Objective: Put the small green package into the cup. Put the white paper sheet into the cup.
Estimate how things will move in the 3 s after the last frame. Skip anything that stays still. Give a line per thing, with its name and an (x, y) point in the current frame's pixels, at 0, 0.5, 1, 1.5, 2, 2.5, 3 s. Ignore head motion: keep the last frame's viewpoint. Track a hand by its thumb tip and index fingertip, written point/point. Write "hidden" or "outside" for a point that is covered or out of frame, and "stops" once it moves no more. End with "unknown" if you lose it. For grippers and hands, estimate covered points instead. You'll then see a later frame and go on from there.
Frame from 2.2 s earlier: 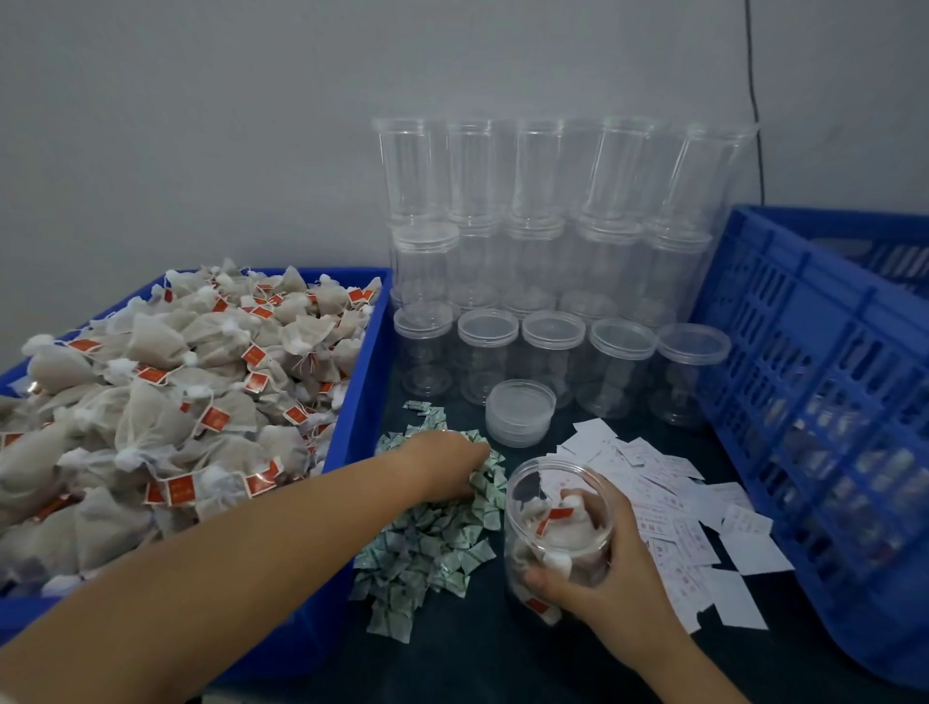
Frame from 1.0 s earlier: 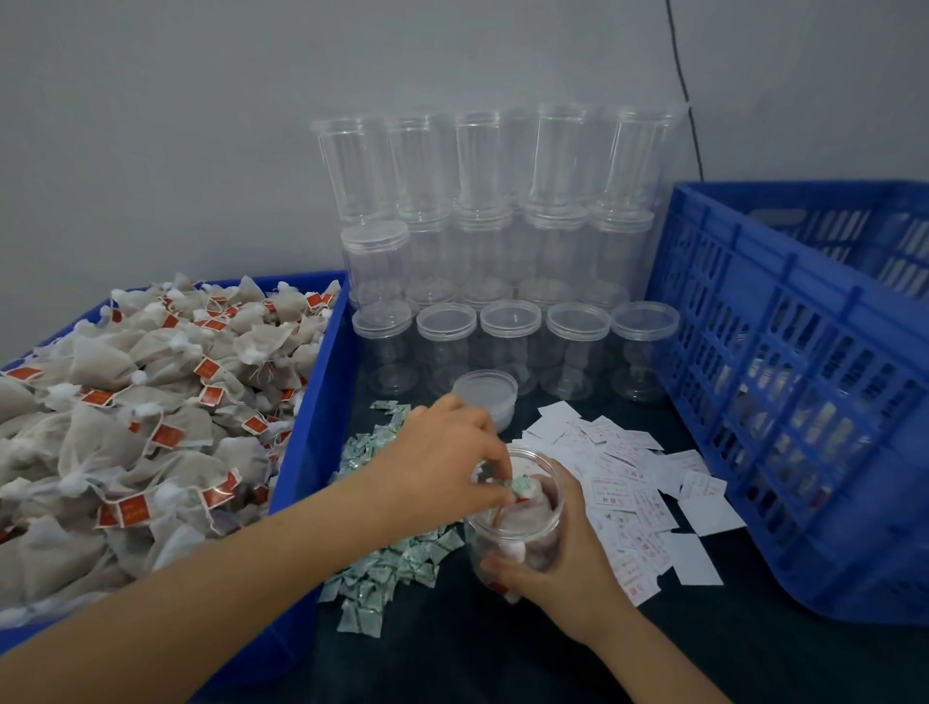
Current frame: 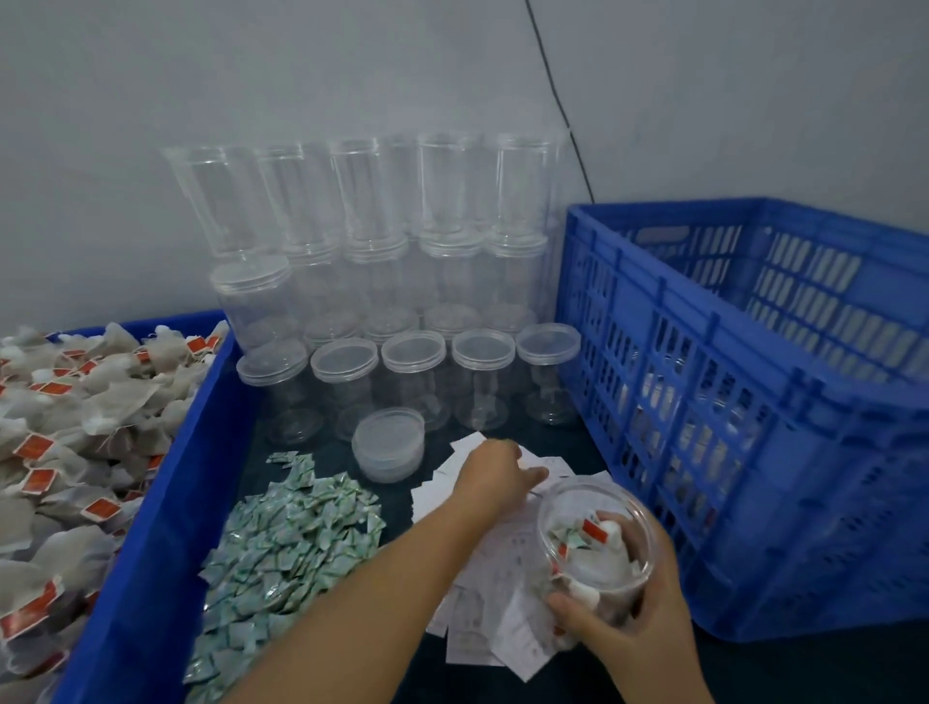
white paper slip: hidden hidden (549, 466) (566, 450) (613, 533) (611, 534) (605, 538)
left hand: (545, 468)/(516, 453) (546, 467)/(527, 459) (540, 464)/(543, 454) (555, 440)/(583, 433) (601, 493)/(616, 498) (614, 502)/(609, 494) (625, 486)/(613, 458)
right hand: (530, 622)/(599, 510) (542, 619)/(606, 508) (552, 612)/(614, 495) (549, 596)/(608, 492) (547, 599)/(617, 493) (547, 596)/(618, 495) (571, 589)/(607, 495)

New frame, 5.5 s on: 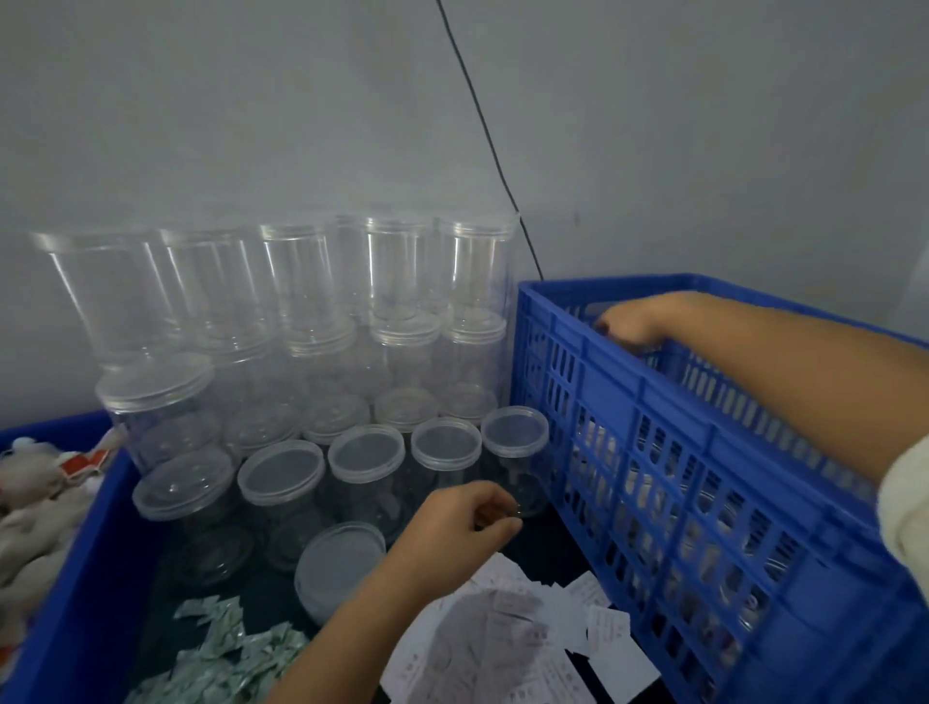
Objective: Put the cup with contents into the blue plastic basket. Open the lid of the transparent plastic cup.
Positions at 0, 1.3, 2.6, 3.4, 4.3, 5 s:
clear plastic cup: (168, 418) (133, 411) (261, 648) (267, 627) (305, 647) (192, 592)
clear round plastic lid: (154, 379) (123, 354) (297, 645) (344, 646) (363, 617) (343, 552)
left hand: (517, 516)/(520, 506) (139, 571)/(126, 513) outside/(256, 552) outside/(297, 590) outside/(282, 582) (239, 633)/(142, 523)
right hand: (605, 355)/(600, 354) (63, 385)/(167, 325) outside/(259, 577) (337, 555)/(324, 684) (381, 669)/(320, 577) (315, 583)/(373, 499)

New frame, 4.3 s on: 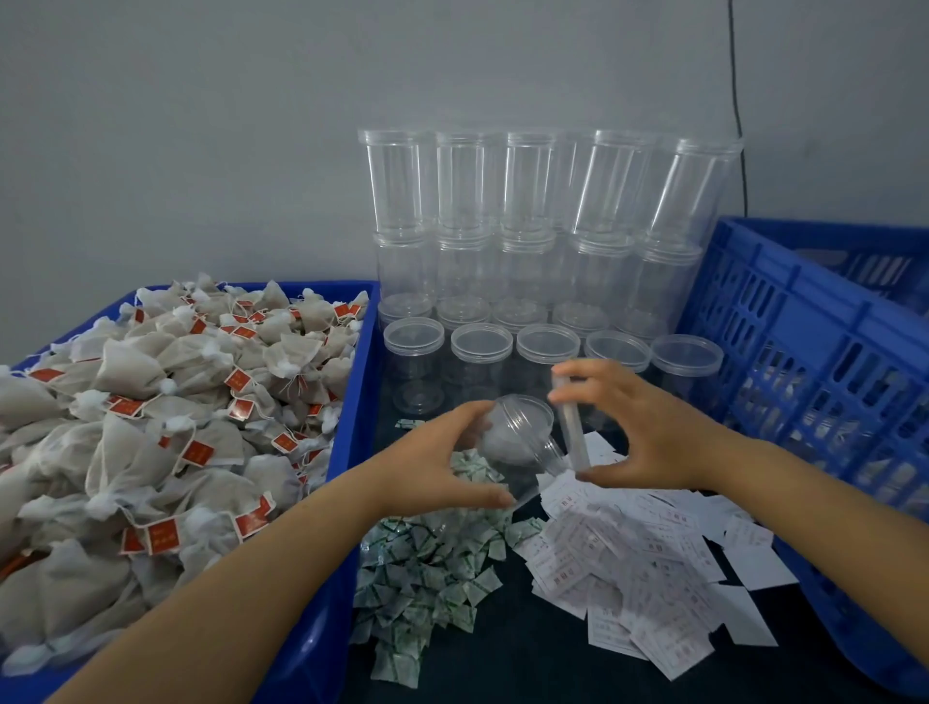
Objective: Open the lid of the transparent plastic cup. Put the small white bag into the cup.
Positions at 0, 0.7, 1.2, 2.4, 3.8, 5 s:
clear plastic cup: (514, 444) (451, 384) (456, 394) (409, 516) (406, 537) (414, 537)
clear round plastic lid: (572, 424) (523, 410) stops
small white tea bag with red tag: hidden hidden hidden hidden (314, 397) (428, 536)
left hand: (514, 497)/(499, 400) (477, 417)/(429, 331) (486, 429)/(434, 345) (305, 496)/(315, 429) (311, 380)/(303, 392) (423, 500)/(414, 509)
right hand: (569, 471)/(545, 390) (499, 425)/(545, 382) (510, 386)/(548, 357) (382, 565)/(414, 441) (377, 587)/(416, 459) (377, 585)/(412, 458)

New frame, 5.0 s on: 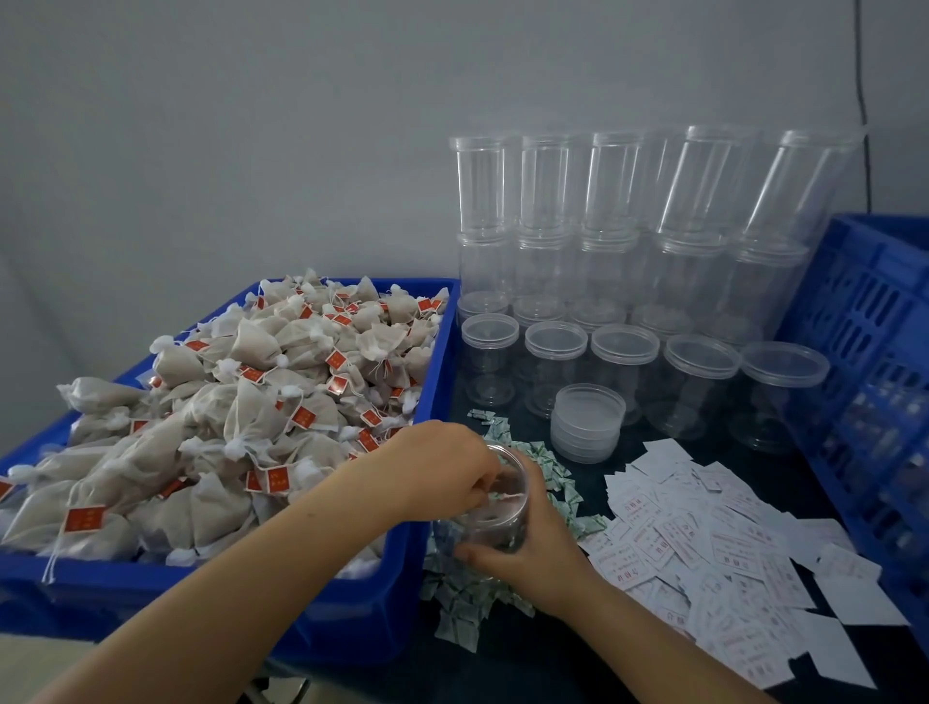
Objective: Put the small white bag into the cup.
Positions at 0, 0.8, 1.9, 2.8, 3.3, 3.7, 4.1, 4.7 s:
small white tea bag with red tag: (495, 512) (488, 533) (489, 535) hidden hidden hidden hidden hidden
small white tea bag with red tag: hidden hidden (395, 426) (486, 494) (483, 499) (482, 531) stops
left hand: (492, 479)/(483, 486) (405, 428)/(411, 416) (400, 427)/(408, 427) (498, 475)/(497, 467) (498, 475)/(493, 473) (493, 466)/(495, 466) (409, 398)/(414, 378) (390, 460)/(399, 443)

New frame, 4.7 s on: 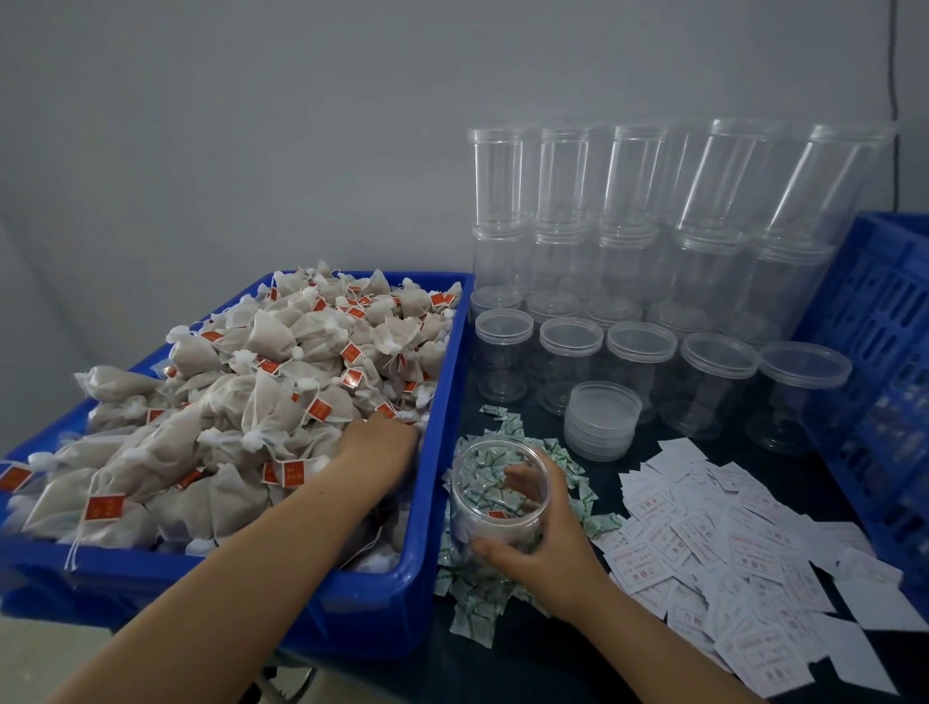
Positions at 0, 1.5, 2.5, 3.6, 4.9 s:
small white tea bag with red tag: hidden (416, 392) (486, 411) (498, 495) (496, 484)
left hand: (404, 454)/(412, 438) (406, 359)/(404, 361) (452, 374)/(465, 367) (487, 461)/(485, 471) (430, 453)/(438, 407)

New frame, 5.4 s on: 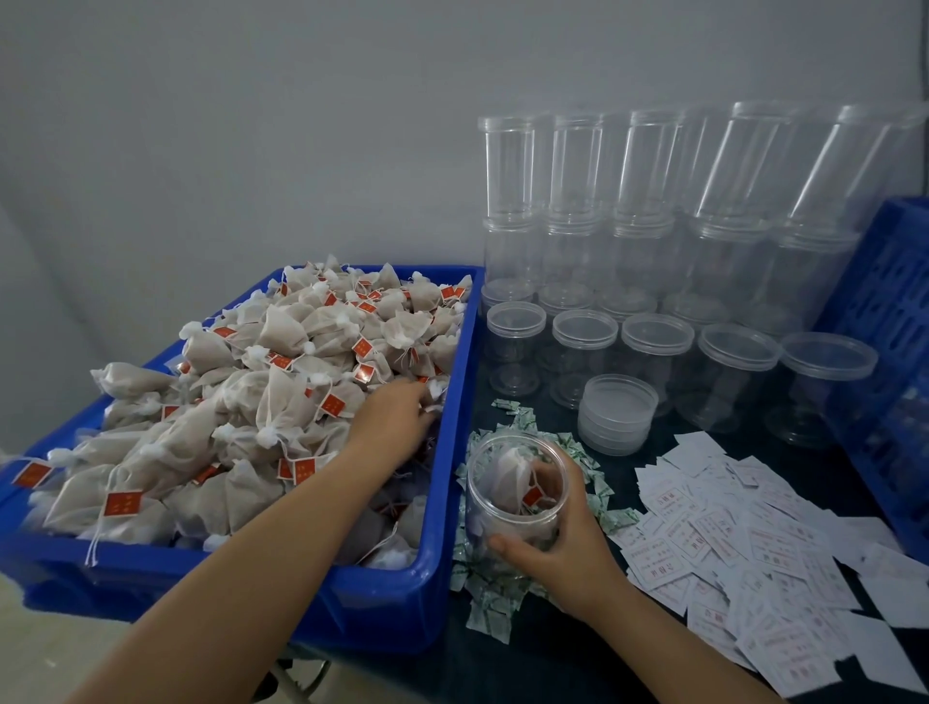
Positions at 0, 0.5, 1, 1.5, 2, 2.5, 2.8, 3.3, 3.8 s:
small white tea bag with red tag: (512, 479) (513, 480) (511, 496) (509, 496) (506, 497) (503, 498) (495, 484) stops
small white tea bag with red tag: (433, 392) (463, 373) (529, 466) (528, 498) (522, 508) (515, 518) (507, 517) stops
left hand: (434, 401)/(430, 403) (464, 366)/(453, 364) (532, 464)/(525, 453) (543, 485)/(550, 479) (555, 515)/(507, 531) (532, 451)/(517, 462) (406, 358)/(403, 351) (345, 407)/(341, 387) (363, 351)/(348, 375)

